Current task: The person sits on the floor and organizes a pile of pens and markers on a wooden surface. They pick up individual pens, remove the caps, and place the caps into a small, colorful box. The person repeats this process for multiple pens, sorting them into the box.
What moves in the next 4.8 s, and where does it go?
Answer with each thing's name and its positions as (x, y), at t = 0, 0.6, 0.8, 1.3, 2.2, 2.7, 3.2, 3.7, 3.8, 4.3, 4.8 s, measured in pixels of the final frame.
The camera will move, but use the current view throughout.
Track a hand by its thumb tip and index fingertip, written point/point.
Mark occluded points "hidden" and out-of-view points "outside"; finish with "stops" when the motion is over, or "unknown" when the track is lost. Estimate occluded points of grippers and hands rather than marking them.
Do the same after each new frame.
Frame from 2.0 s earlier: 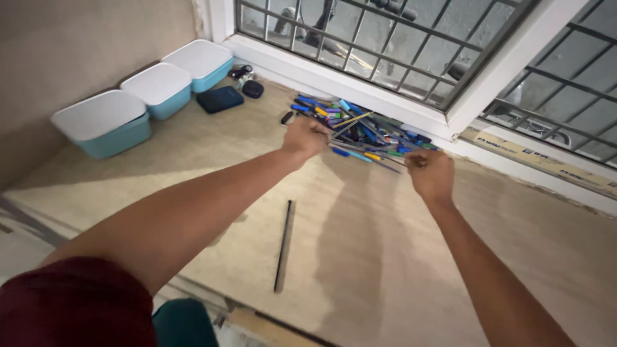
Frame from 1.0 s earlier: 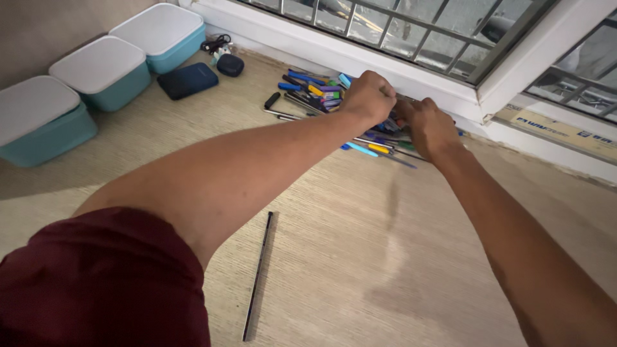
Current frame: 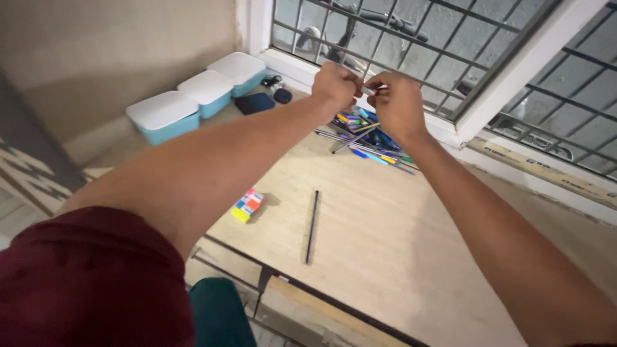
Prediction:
orange eraser in white sleeve: (371, 93) (278, 166) (262, 194) (258, 199) (257, 200) (257, 200) (255, 201) (255, 201) (255, 201) (255, 201) hidden
left hand: (355, 85)/(361, 87) (269, 161)/(271, 159) (250, 185)/(252, 179) (252, 193)/(249, 188) (254, 194)/(250, 192) (252, 193)/(249, 192) (249, 167)/(242, 169) (265, 119)/(263, 123) (275, 117)/(271, 122) (339, 128)/(339, 126) (349, 108)/(348, 107)
right hand: (384, 96)/(369, 86) (283, 177)/(282, 169) (268, 203)/(268, 194) (265, 215)/(261, 203) (253, 216)/(262, 198) (253, 214)/(262, 196) (279, 203)/(283, 185) (326, 154)/(328, 145) (345, 147)/(347, 141) (434, 154)/(429, 154) (396, 121)/(397, 115)

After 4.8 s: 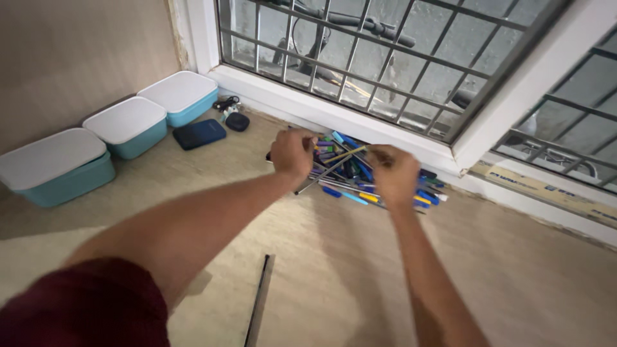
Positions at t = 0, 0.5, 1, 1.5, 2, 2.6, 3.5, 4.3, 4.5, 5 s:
pink eraser in white sleeve: hidden hidden hidden hidden hidden (331, 152) (350, 128) (372, 209) (373, 199) (319, 209)
left hand: (314, 140)/(312, 139) (304, 146)/(301, 141) (315, 150)/(305, 139) (321, 162)/(321, 154) (322, 157)/(318, 157) (316, 155)/(325, 148) (315, 228)/(317, 181) (298, 183)/(295, 174) (322, 186)/(319, 179) (316, 203)/(318, 198)
right hand: (371, 156)/(372, 148) (337, 154)/(337, 147) (346, 157)/(346, 151) (340, 163)/(334, 147) (341, 162)/(340, 156) (336, 158)/(337, 148) (355, 137)/(359, 130) (382, 216)/(379, 215) (380, 210)/(378, 208) (322, 222)/(332, 217)

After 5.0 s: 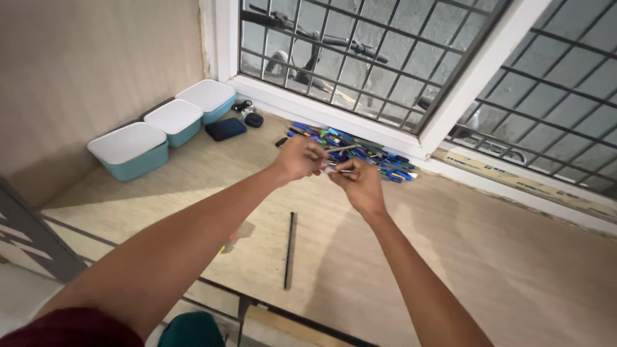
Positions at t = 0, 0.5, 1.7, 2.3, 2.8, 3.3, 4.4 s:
pink eraser in white sleeve: (328, 169) (264, 184) (216, 236) (217, 237) (222, 233) (225, 236) hidden
left hand: (325, 165)/(326, 162) (258, 183)/(259, 175) (209, 233)/(211, 226) (208, 235)/(209, 229) (212, 234)/(219, 219) (212, 216)/(217, 214) (304, 179)/(307, 180)
right hand: (330, 176)/(337, 173) (265, 194)/(268, 183) (222, 247)/(221, 241) (221, 247)/(222, 237) (227, 239)/(237, 222) (246, 222)/(251, 217) (348, 205)/(346, 193)

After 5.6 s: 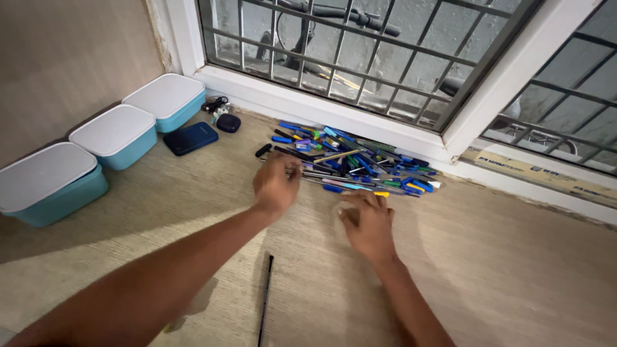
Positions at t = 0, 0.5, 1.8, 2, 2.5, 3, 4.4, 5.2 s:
pink-red eraser in white sleeve: hidden hidden hidden (346, 147) (347, 142) (278, 161) (140, 331) (156, 324)
left hand: (301, 170)/(300, 168) (333, 166)/(337, 162) (341, 165)/(336, 147) (336, 159)/(333, 147) (336, 155)/(346, 149) (282, 168)/(297, 151) outside/(141, 306) outside/(149, 297)
right hand: (341, 214)/(343, 199) (349, 164)/(350, 158) (370, 168)/(359, 154) (374, 159)/(363, 144) (355, 153)/(350, 133) (290, 179)/(273, 157) outside/(141, 342) outside/(193, 289)

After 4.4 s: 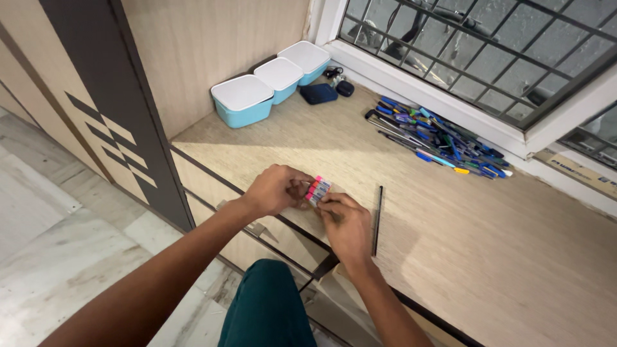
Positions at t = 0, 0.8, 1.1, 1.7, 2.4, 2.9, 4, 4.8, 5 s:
left hand: (303, 210)/(313, 185) (303, 212)/(307, 185) (303, 214)/(302, 196) (292, 211)/(304, 178) (346, 151)/(349, 151) (383, 133)/(387, 134) (396, 122)/(390, 112) (392, 123)/(400, 113) (398, 119)/(406, 102)
right hand: (324, 211)/(319, 202) (321, 215)/(343, 184) (318, 214)/(327, 196) (327, 217)/(342, 178) (414, 206)/(423, 189) (459, 187)/(455, 185) (407, 125)/(410, 117) (406, 126)/(402, 123) (411, 122)/(408, 112)

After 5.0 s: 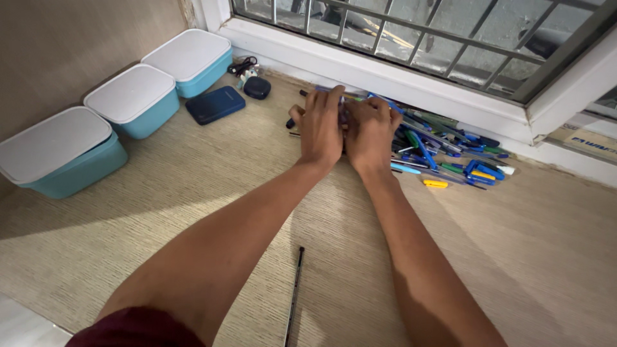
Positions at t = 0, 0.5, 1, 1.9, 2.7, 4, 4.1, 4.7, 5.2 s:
blue eraser in white sleeve: (342, 108) (337, 121) (317, 144) (246, 249) (229, 298) (219, 297) (219, 297) hidden hidden
left hand: (334, 119)/(340, 90) (328, 117)/(334, 95) (306, 135)/(309, 123) (191, 238)/(201, 226) (183, 259)/(194, 246) (254, 205)/(260, 203) (273, 200)/(279, 197) (338, 191)/(344, 189) (391, 182)/(371, 174)
right hand: (353, 122)/(345, 107) (346, 120)/(341, 103) (318, 149)/(315, 133) (240, 273)/(232, 241) (214, 332)/(226, 289) (296, 271)/(301, 252) (316, 261)/(315, 248) (443, 229)/(437, 227) (438, 200)/(450, 190)

